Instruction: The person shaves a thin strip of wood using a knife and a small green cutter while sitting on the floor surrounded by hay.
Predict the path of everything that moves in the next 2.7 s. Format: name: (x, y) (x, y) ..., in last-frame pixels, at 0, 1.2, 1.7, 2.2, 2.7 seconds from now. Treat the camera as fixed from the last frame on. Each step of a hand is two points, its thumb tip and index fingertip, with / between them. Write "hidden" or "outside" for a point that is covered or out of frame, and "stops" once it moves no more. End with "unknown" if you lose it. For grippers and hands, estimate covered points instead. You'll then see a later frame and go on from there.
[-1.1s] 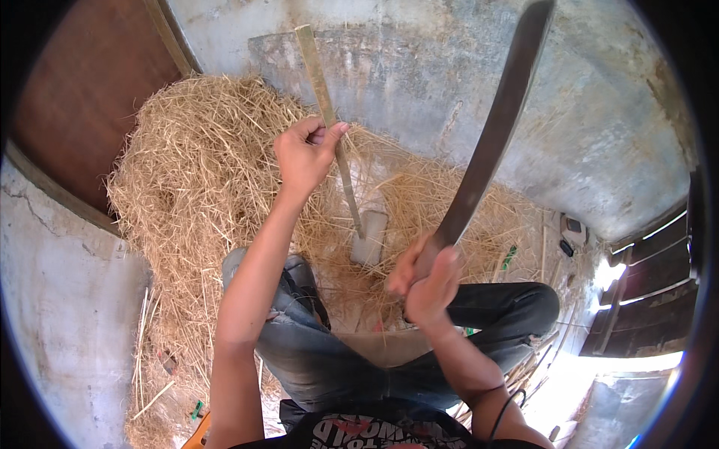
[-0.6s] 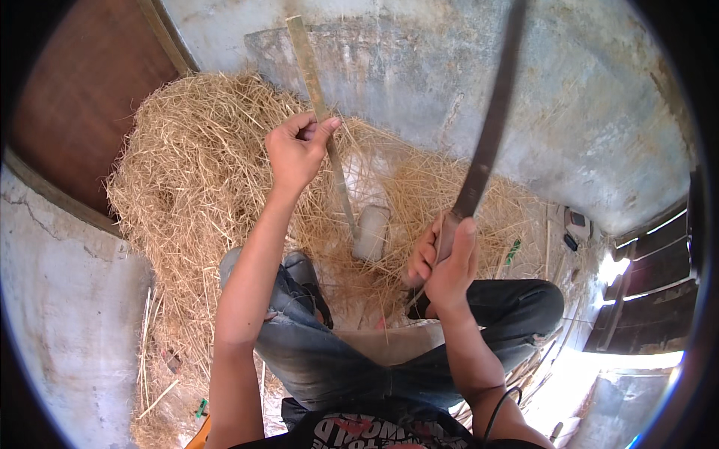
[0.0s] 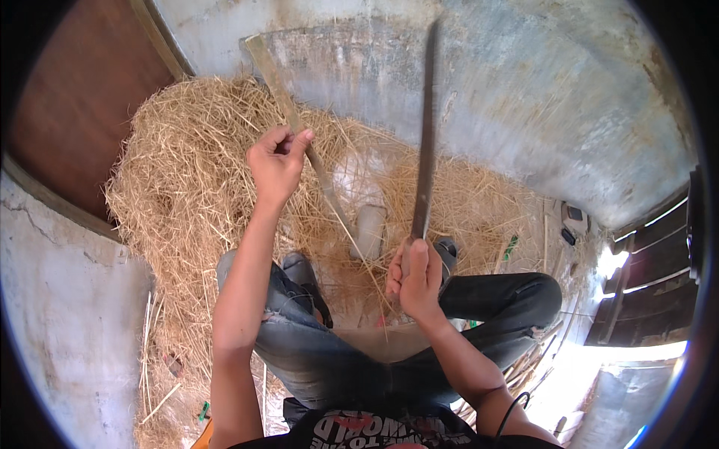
long dark machete: (427, 163) (418, 173) (404, 184) (386, 205) (394, 226)
thin bamboo strip: (311, 154) (325, 143) (321, 142) (318, 142) (314, 144)
left hand: (310, 134)/(305, 132) (329, 137)/(322, 132) (324, 127)/(316, 121) (320, 127)/(310, 123) (317, 127)/(307, 125)
right hand: (418, 240)/(403, 264) (410, 240)/(399, 258) (406, 223)/(394, 245) (389, 241)/(379, 257) (395, 259)/(388, 276)

